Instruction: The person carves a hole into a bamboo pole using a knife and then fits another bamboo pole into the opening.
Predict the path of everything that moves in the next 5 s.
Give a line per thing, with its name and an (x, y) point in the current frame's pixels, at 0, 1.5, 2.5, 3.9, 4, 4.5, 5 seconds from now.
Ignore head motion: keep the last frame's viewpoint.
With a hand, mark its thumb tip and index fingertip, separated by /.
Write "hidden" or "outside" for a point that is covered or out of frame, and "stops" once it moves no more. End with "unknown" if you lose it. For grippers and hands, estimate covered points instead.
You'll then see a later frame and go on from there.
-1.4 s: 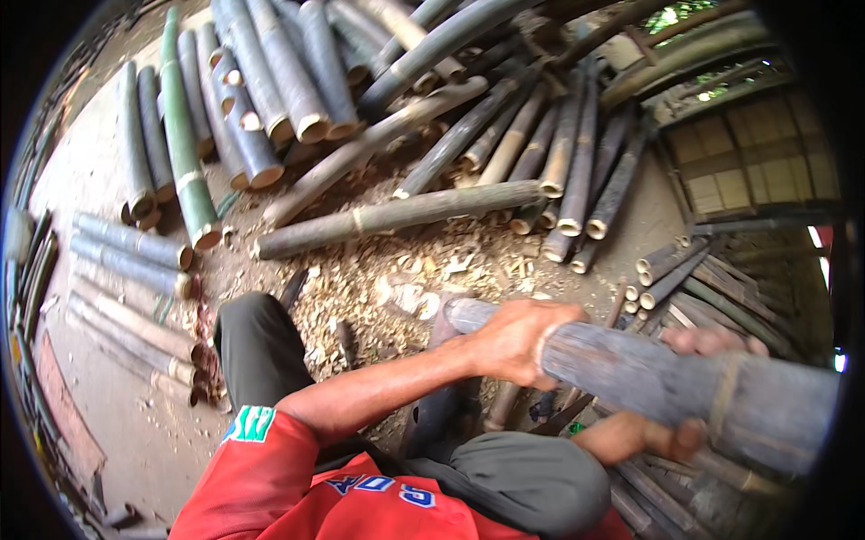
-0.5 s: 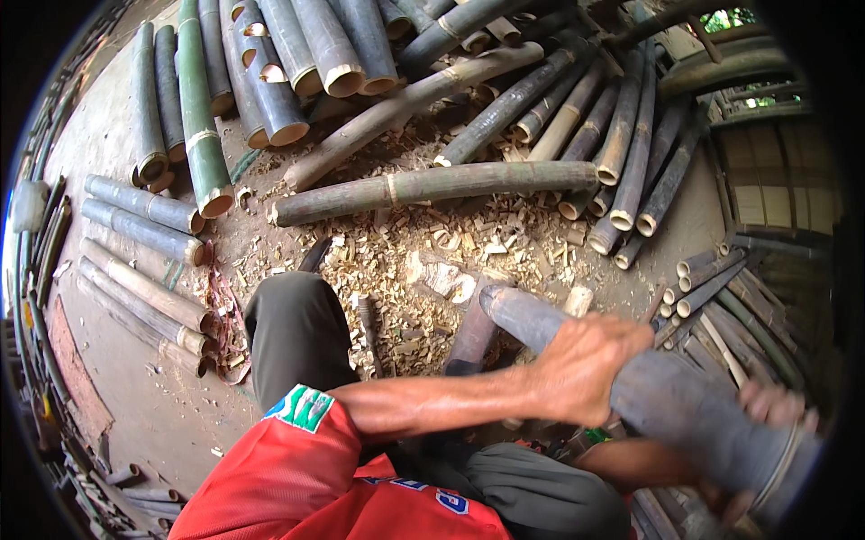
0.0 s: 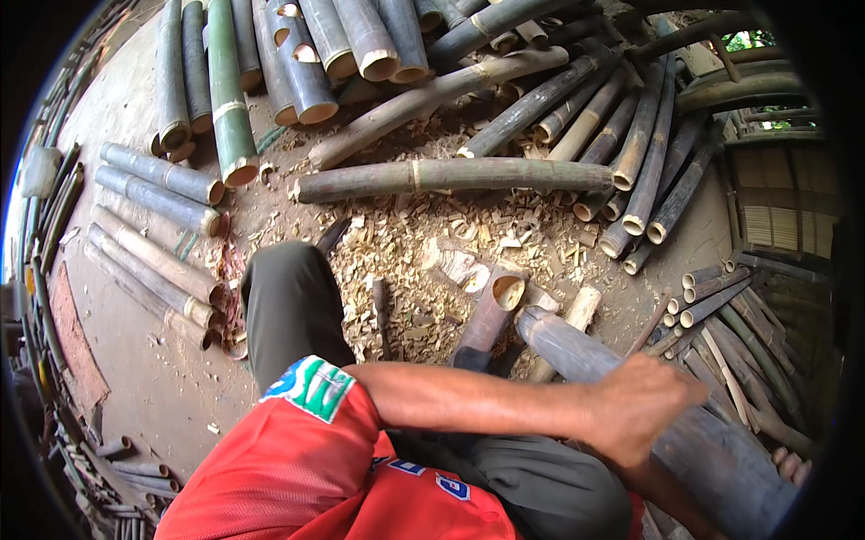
long dark bamboo pole: (662, 421) (355, 114) (282, 114) stops
carving knife with black handle: hidden hidden (503, 361) (528, 291) (522, 288) (516, 302) (509, 343)
left hand: (645, 438)/(673, 403) (461, 258)/(457, 242) (367, 254)/(369, 253) (568, 312)/(604, 271) (567, 303)/(599, 256) (571, 306)/(570, 237) (546, 367)/(593, 307)
right hand: (722, 509)/(779, 410) (501, 413)/(526, 386) (491, 380)/(511, 368) (567, 304)/(576, 290) (568, 295)/(574, 282) (564, 295)/(564, 282) (534, 365)/(528, 337)

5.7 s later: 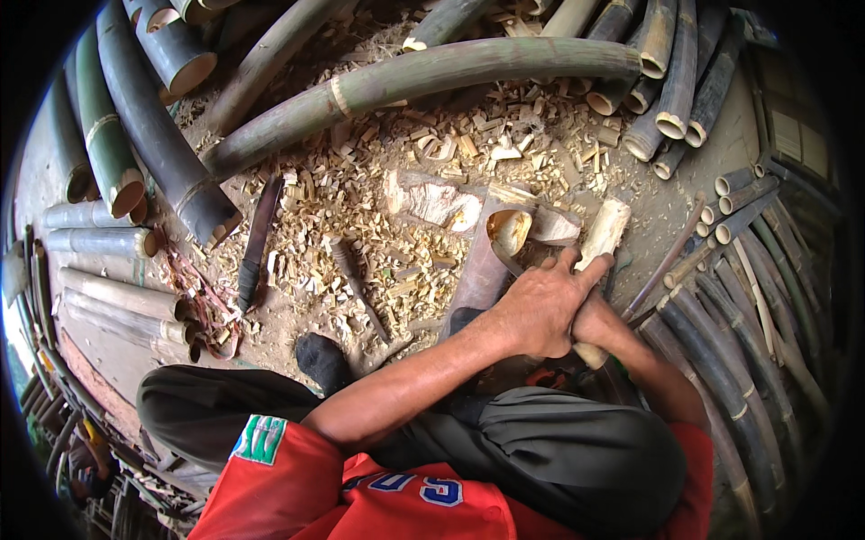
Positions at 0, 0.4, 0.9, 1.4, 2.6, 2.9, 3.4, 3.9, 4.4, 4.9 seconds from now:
carving knife with black handle: (519, 270) (505, 277) (480, 290) (484, 296) (525, 266) (524, 265) (496, 271) (485, 310) (538, 313) (504, 356)
left hand: (564, 332)/(603, 257) (526, 339)/(549, 232) (431, 338)/(429, 306) (442, 360)/(419, 333) (560, 304)/(613, 228) (507, 353)/(554, 269) (435, 271)/(428, 264) (457, 358)/(439, 331) (527, 215)/(507, 190) (539, 188)/(517, 177)
right hand: (535, 320)/(532, 276) (512, 301)/(485, 267) (495, 267)/(463, 275) (503, 270)/(475, 276) (553, 298)/(542, 259) (505, 300)/(476, 286) (500, 253)/(467, 251) (487, 285)/(475, 300) (514, 318)/(536, 304) (490, 353)/(506, 344)

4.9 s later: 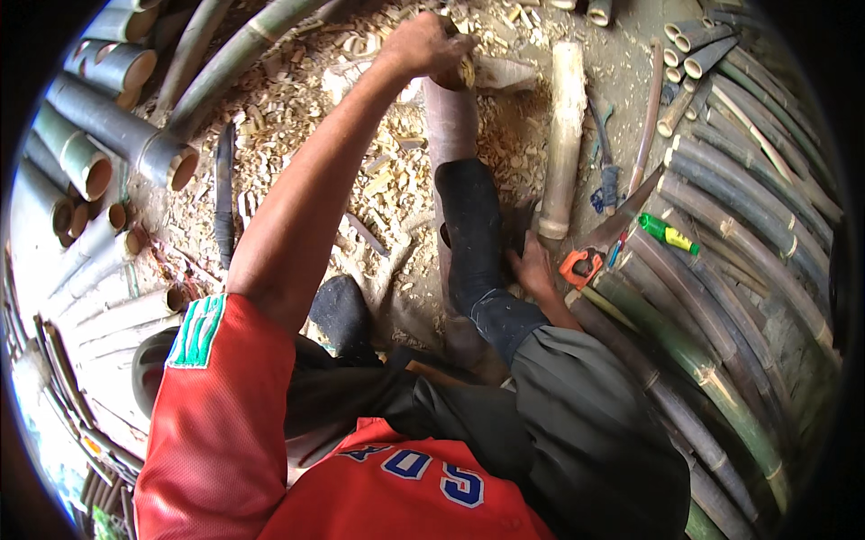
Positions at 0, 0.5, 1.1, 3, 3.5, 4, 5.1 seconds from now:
dark bamboo section with carved holes: (454, 151) (454, 151) (454, 151) (439, 102) (450, 145) (450, 145) (446, 154)
right hand: (510, 251)/(524, 238) (505, 234)/(528, 218) (536, 262)/(564, 235) unknown

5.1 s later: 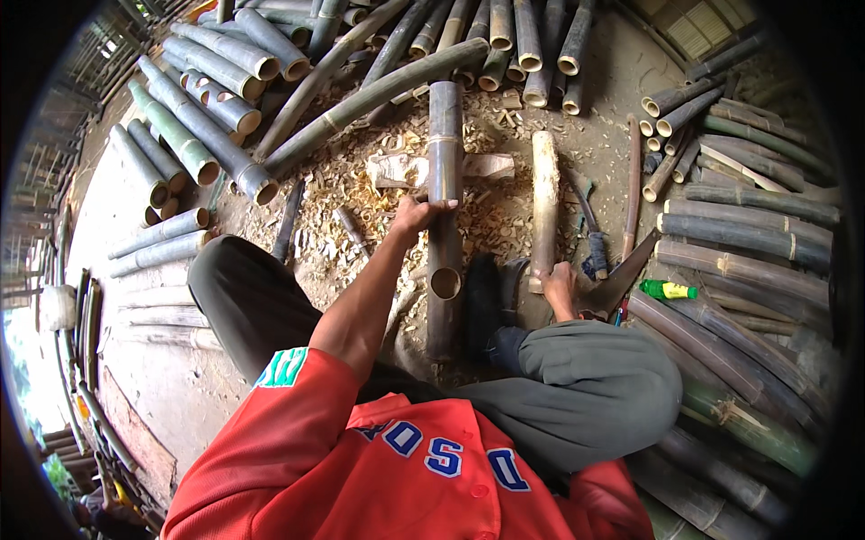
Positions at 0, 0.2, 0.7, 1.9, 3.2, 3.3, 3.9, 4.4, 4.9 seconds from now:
dark bamboo section with carved holes: (445, 223) (440, 221) (441, 218) (442, 200) stops
carving knife with black handle: (511, 293) (511, 293) (511, 293) (464, 198) (561, 192) (550, 186) (539, 254) (526, 221) (508, 226)
pale tan bamboo pole: (322, 70) (322, 70) (322, 70) (322, 70) (322, 70) (322, 70) (363, 32) (373, 5) (320, 82)
left hand: (455, 204)/(439, 203) (449, 202)/(434, 202) (453, 205)/(442, 203) (449, 249)/(422, 229) (434, 201)/(422, 187) (408, 141)/(397, 130) (334, 96)/(318, 89) (293, 40)/(270, 52) (345, 117)/(342, 101)
right hand: (536, 267)/(554, 268) (533, 266)/(552, 265) (533, 271)/(556, 268) (467, 213)/(454, 214) (562, 205)/(559, 214) (548, 207)/(541, 214) (540, 269)/(535, 272) (523, 239)/(517, 241) (506, 242)/(498, 243)

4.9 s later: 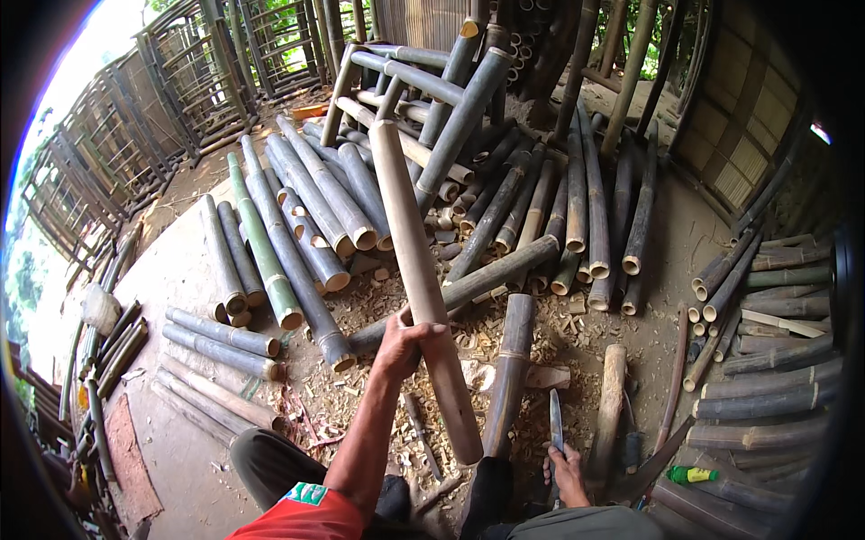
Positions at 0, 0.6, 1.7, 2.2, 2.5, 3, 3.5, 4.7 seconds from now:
carving knife with black handle: (557, 435) (543, 440) (527, 446) (525, 449) (509, 444) stops
pale tan bamboo pole: (423, 290) (422, 358) (444, 361) (436, 360) (440, 364) (442, 365) (440, 365) (452, 364)
left hand: (439, 330)/(436, 306) (416, 361)/(439, 354) (441, 362)/(450, 346) (441, 359)/(446, 347) (445, 353)/(445, 344) (445, 357)/(451, 349) (442, 355)/(446, 342) (466, 386)/(465, 367)
right hand: (551, 447)/(545, 447) (538, 455)/(534, 454) (524, 467)/(520, 465) (525, 466)/(514, 464) (512, 456)/(492, 456) (507, 458)/(491, 460) stops

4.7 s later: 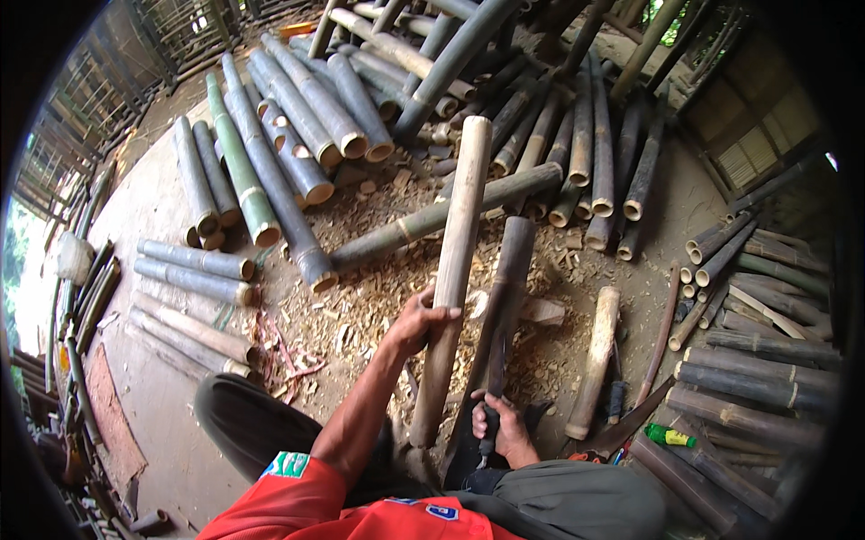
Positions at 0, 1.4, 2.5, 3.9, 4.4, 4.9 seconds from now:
pale tan bamboo pole: (451, 286) (425, 278) (430, 279) (505, 266) (495, 262) (470, 263)
left hand: (459, 313)/(457, 292) (418, 257)/(426, 259) (435, 279)/(435, 266) (459, 349)/(491, 326) (452, 343)/(487, 319) (460, 313)/(471, 286)

